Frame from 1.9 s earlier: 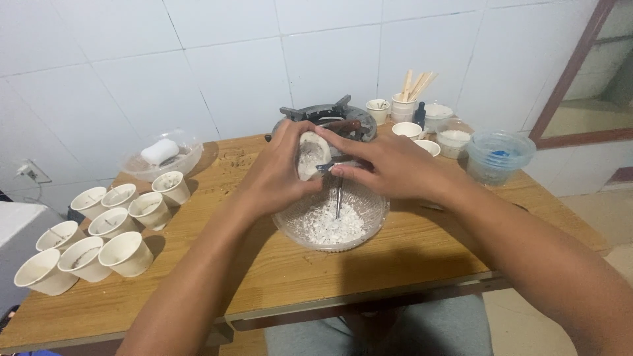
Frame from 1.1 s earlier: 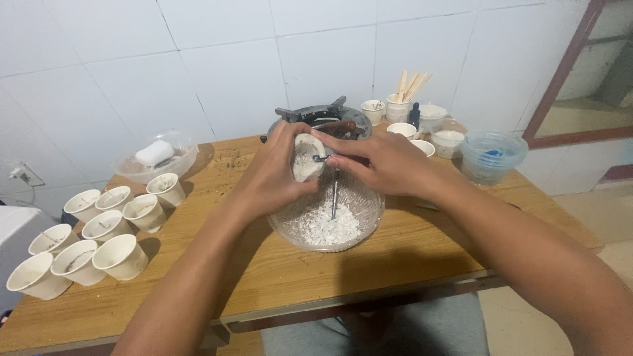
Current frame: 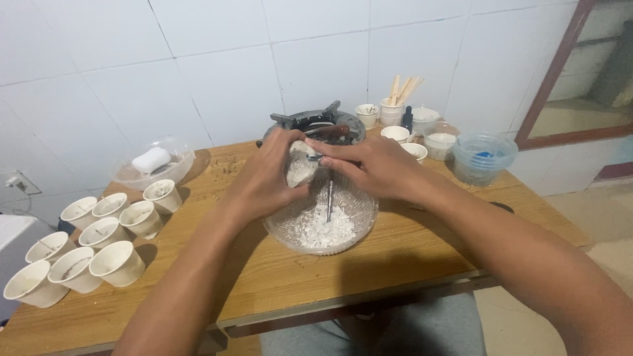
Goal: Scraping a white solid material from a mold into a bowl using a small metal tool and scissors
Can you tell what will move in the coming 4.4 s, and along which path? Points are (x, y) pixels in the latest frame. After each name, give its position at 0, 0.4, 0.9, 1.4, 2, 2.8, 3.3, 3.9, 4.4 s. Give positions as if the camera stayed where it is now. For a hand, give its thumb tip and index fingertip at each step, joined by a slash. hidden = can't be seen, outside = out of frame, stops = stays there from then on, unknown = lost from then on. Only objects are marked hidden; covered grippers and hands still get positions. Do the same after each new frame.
right hand: (327, 160)/(311, 147) (325, 161)/(310, 150) (327, 172)/(306, 137) (326, 174)/(308, 134) (323, 166)/(307, 142) (325, 169)/(313, 141) (326, 165)/(315, 146) stops

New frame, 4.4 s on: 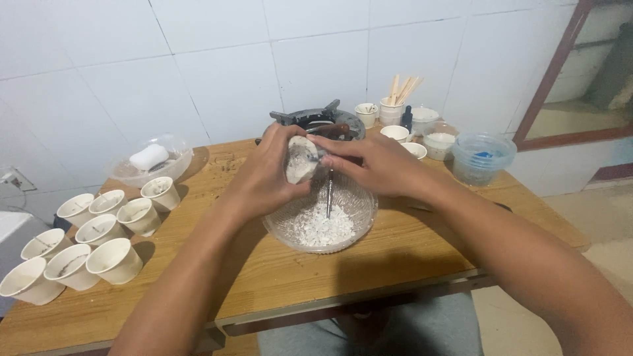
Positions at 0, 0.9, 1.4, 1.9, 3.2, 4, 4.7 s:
round white hollowed wax block: (301, 159) (304, 160) (307, 162) (307, 162) (307, 165) (308, 169) (306, 163)
left hand: (312, 187)/(306, 136) (311, 186)/(307, 138) (315, 189)/(308, 138) (317, 188)/(309, 140) (320, 196)/(308, 144) (318, 201)/(310, 151) (321, 194)/(306, 141)
right hand: (326, 161)/(313, 145) (323, 161)/(314, 142) (323, 171)/(319, 149) (324, 163)/(318, 146) (320, 165)/(315, 149) (323, 164)/(319, 159) (323, 156)/(315, 148)

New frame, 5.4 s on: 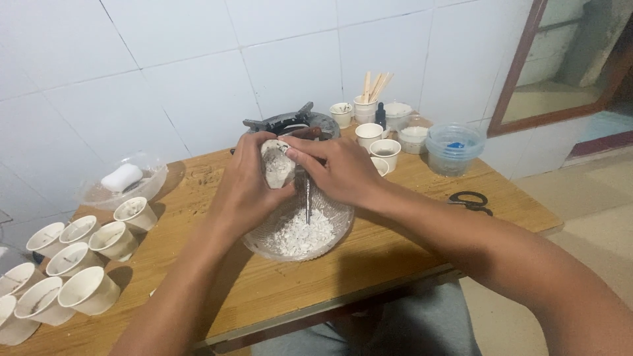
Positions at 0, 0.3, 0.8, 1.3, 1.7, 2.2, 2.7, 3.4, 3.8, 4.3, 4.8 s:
round white hollowed wax block: (277, 164) (276, 166) (282, 175) (280, 173) (276, 167) (269, 167) (270, 157) (266, 157) (267, 161) (264, 161) (261, 160)
small metal craft knife: (292, 151) (296, 159) (301, 172) (300, 167) (297, 160) (298, 166) (299, 160) (299, 163) stops
left hand: (297, 186)/(273, 139) (294, 192)/(274, 141) (297, 205)/(286, 151) (295, 205)/(283, 149) (294, 195)/(276, 142) (283, 199)/(269, 145) (286, 193)/(268, 133) (276, 187)/(269, 131) (271, 188)/(271, 134) (264, 187)/(269, 136) (261, 185)/(263, 135)
right hand: (291, 152)/(283, 141) (295, 160)/(286, 148) (298, 176)/(287, 155) (301, 169)/(287, 155) (297, 161)/(284, 148) (294, 166)/(280, 149) (300, 163)/(283, 131) (302, 164)/(284, 134) (299, 170)/(280, 140) (298, 165)/(279, 146) (295, 173)/(276, 136)

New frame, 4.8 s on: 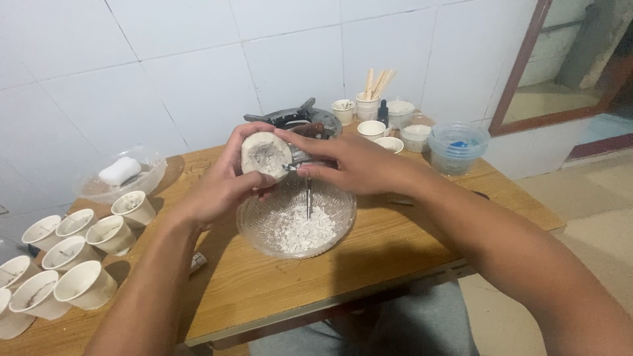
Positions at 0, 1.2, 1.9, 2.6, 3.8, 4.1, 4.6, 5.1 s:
left hand: (265, 182)/(267, 131) (276, 180)/(274, 129) (277, 177)/(269, 123) (277, 180)/(271, 127) (266, 190)/(276, 139) (268, 188)/(276, 140) (264, 189)/(275, 139) (262, 191)/(274, 145)
right hand: (300, 170)/(280, 133) (298, 165)/(276, 126) (297, 164)/(279, 126) (298, 157)/(282, 134) (299, 177)/(276, 138) (299, 173)/(275, 140) (299, 171)/(276, 143) (297, 175)/(275, 149)

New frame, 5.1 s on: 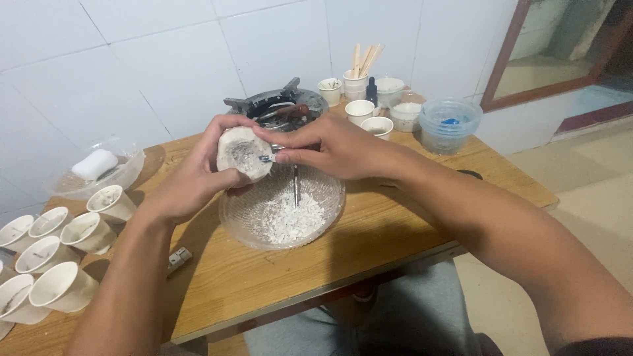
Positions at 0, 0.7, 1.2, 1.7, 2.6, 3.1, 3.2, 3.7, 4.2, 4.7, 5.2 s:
round white hollowed wax block: (243, 153) (224, 149) (214, 137) (219, 137) (221, 135) (216, 133) (216, 129) (207, 129) (232, 132) (250, 149) (270, 147)
small metal craft knife: (277, 157) (289, 161) (302, 182) (302, 182) (300, 171) (295, 169) (294, 166) (297, 170) (302, 161) (291, 134) (310, 125)
left hand: (243, 179)/(254, 129) (224, 176)/(230, 127) (219, 159)/(214, 111) (223, 162)/(218, 111) (224, 161)/(223, 111) (226, 158)/(215, 107) (228, 154)/(212, 104) (223, 136)/(200, 98) (237, 142)/(232, 123) (253, 158)/(249, 141) (258, 169)/(262, 128)
right hand: (279, 161)/(254, 133) (294, 167)/(265, 147) (292, 194)/(310, 188) (287, 201)/(311, 178) (306, 173)/(323, 168) (307, 172)/(301, 163) (311, 168)/(294, 160) (312, 175)/(315, 164) (309, 167)/(293, 159) (284, 160)/(267, 127) (288, 147)/(285, 140)

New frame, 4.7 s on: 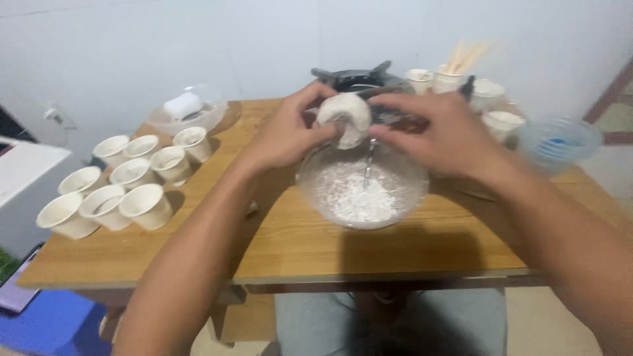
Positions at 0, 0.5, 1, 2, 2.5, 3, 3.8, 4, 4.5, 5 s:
round white hollowed wax block: (343, 120) (362, 122) (370, 124) (370, 123) (353, 120) (343, 112) stops
small metal craft knife: (388, 114) (411, 108) (409, 109) (414, 104) (401, 97) (374, 109) (369, 120) (363, 121) (363, 120) (359, 125)
left hand: (344, 129)/(343, 111) (345, 141)/(358, 101) (351, 136)/(355, 97) (365, 169)/(375, 80) (349, 158)/(361, 90) (342, 147)/(350, 80) (336, 144)/(347, 82) (336, 143)/(347, 81) (335, 141)/(343, 81) (339, 141)/(342, 80)
right hand: (374, 138)/(364, 102) (382, 126)/(379, 118) (380, 124)/(384, 127) (381, 109)/(379, 129) (382, 116)/(378, 99) (387, 116)/(374, 106) (386, 128)/(379, 118) (377, 129)/(373, 118) (381, 127)/(375, 120) (372, 135)/(371, 137)

